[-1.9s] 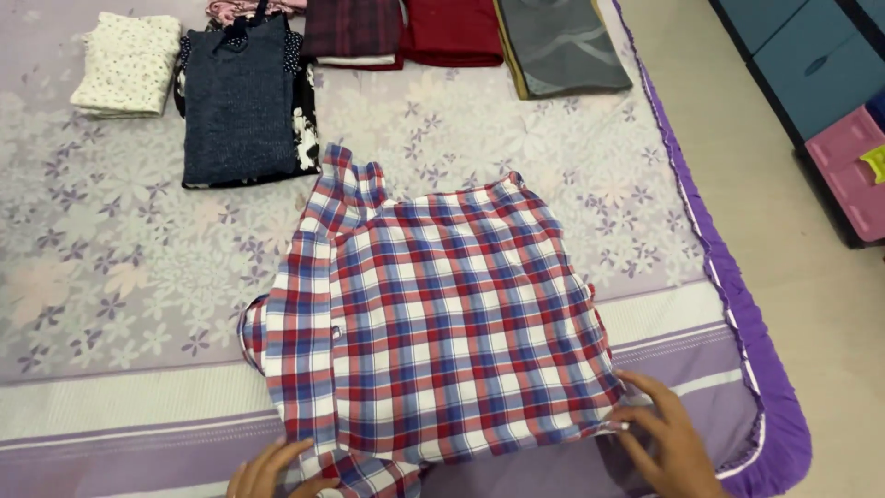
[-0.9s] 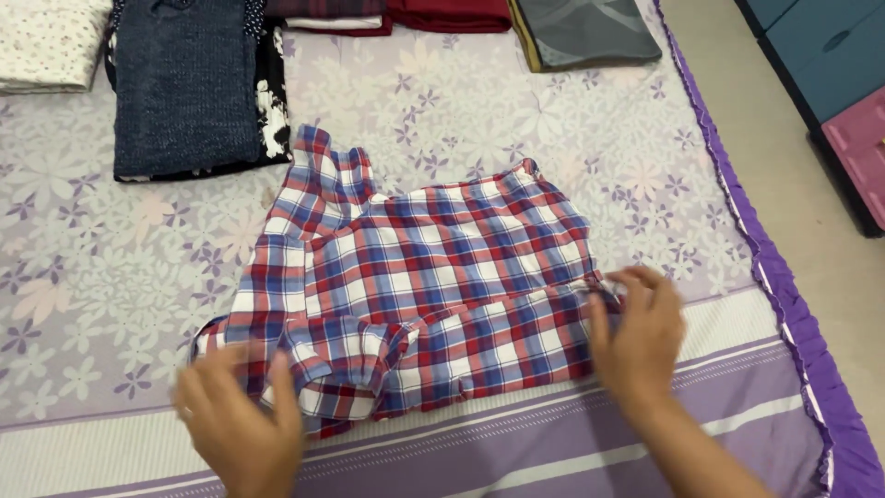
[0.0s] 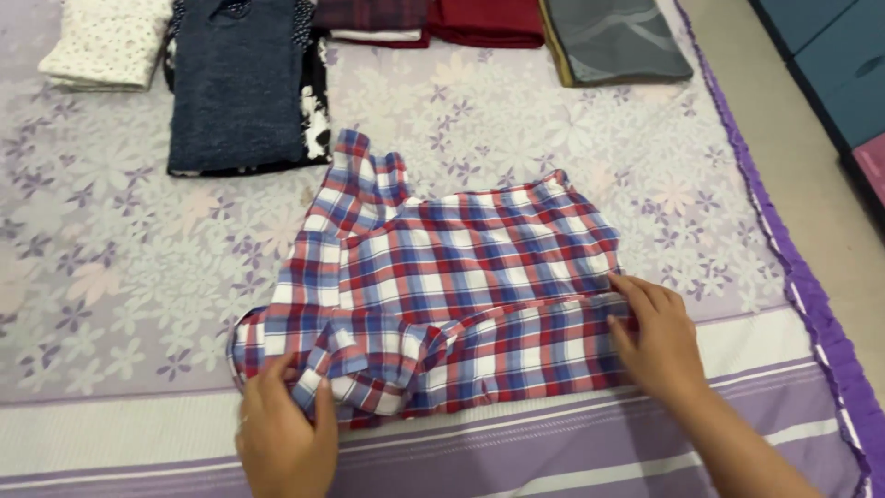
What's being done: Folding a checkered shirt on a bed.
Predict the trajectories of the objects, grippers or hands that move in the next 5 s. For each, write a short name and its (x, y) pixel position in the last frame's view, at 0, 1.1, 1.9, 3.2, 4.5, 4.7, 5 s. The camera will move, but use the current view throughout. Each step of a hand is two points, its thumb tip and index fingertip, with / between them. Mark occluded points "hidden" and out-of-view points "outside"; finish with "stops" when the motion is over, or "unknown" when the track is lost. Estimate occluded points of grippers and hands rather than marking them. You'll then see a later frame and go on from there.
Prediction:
red, blue and white checkered shirt: (436, 297) (449, 302) (435, 287) (425, 299) (447, 297) (453, 292) (446, 295)
left hand: (323, 382)/(287, 355) (311, 391)/(301, 391) (308, 404)/(296, 394) (309, 414)/(287, 388) (332, 436)/(333, 417) (394, 445)/(383, 404) (431, 424)/(432, 357)
right hand: (612, 318)/(613, 278) (640, 324)/(647, 318) (439, 246)/(452, 213) (431, 346)/(424, 335) (490, 350)/(502, 326) (553, 366)/(554, 341) (626, 406)/(618, 365)

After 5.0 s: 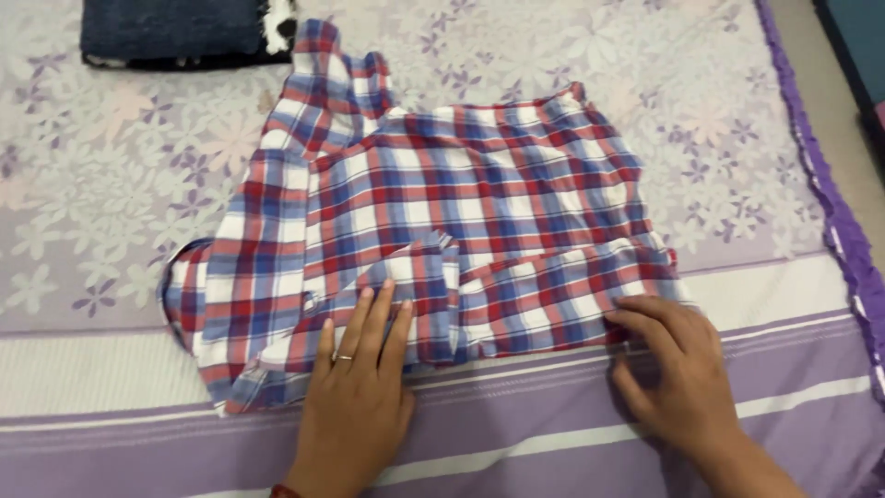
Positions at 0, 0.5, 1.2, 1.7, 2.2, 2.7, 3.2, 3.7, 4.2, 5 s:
red, blue and white checkered shirt: (422, 238) (425, 243) (415, 234) (433, 218) (442, 209) (434, 213) (421, 268) (426, 258) (472, 256) (542, 247)
left hand: (401, 380)/(403, 307) (388, 360)/(419, 306) (436, 353)/(441, 300) (384, 253)/(370, 223) (301, 133)/(272, 122) (258, 140)/(245, 118) (266, 286)/(270, 257) (324, 205)/(322, 171) (565, 192)/(543, 174) (648, 146)/(641, 156)
right hand: (617, 364)/(612, 320) (665, 356)/(655, 337) (551, 317)/(565, 267) (549, 204)/(535, 188) (564, 116)/(553, 70) (609, 111)/(613, 95) (625, 242)/(616, 228) (571, 170)/(557, 145) (677, 160)/(666, 203) (669, 185)/(662, 178)

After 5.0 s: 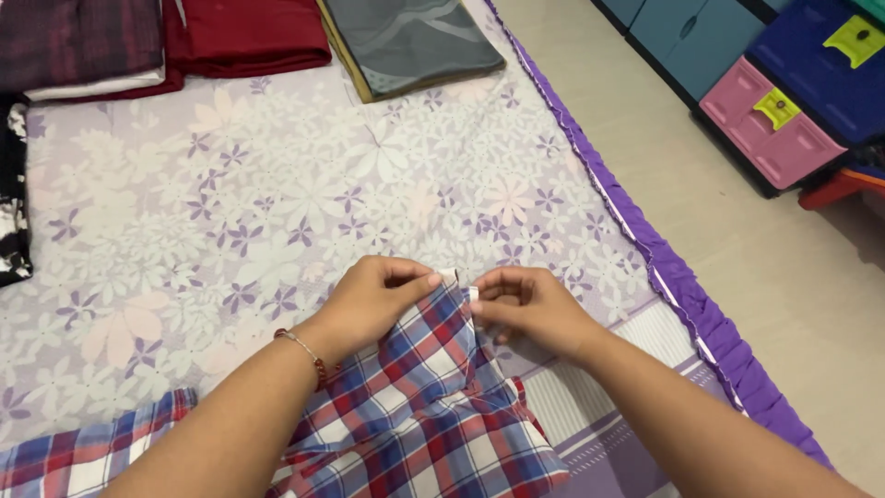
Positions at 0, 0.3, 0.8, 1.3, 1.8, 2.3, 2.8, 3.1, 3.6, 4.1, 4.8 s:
red, blue and white checkered shirt: (353, 429) (351, 426) (358, 427) (354, 436) (260, 472) outside outside outside outside outside outside
left hand: (435, 282)/(440, 285) (452, 280)/(454, 287) (470, 305)/(478, 284) (471, 296)/(481, 276) (278, 332)/(283, 300) outside outside outside outside outside outside
right hand: (476, 308)/(473, 297) (478, 308)/(477, 304) (487, 304)/(459, 286) (463, 370)/(449, 319) (453, 389)/(439, 359) (471, 416)/(463, 394) (290, 446)/(311, 422) outside outside outside (228, 447)/(247, 421)

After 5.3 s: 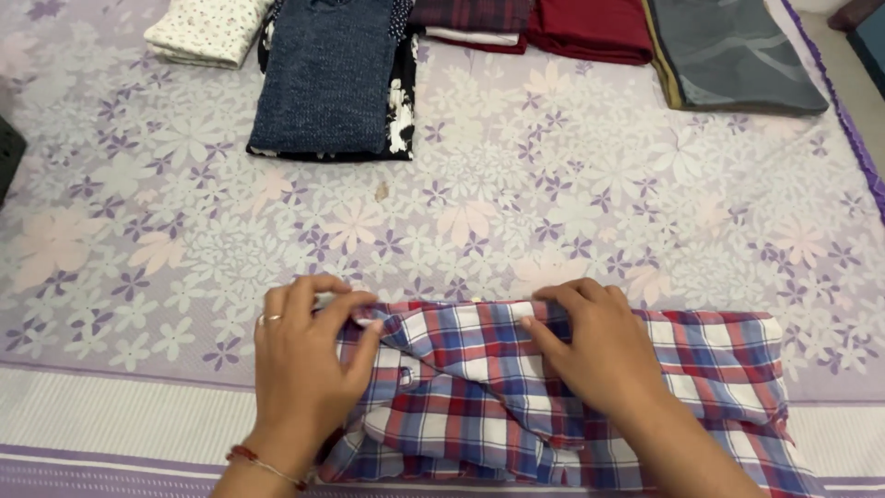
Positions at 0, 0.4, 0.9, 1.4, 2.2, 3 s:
red, blue and white checkered shirt: (532, 394) (532, 393) (528, 398) (509, 388) (454, 375) (437, 383)
left hand: (375, 327)/(369, 304) (398, 304)/(382, 288) (510, 407)/(501, 336) (551, 415)/(532, 339) (523, 379)/(544, 382) (352, 366)/(346, 318)
right hand: (528, 324)/(541, 295) (550, 314)/(566, 295) (592, 373)/(616, 320) (710, 393)/(767, 405) (625, 432)/(624, 377) (485, 377)/(490, 320)

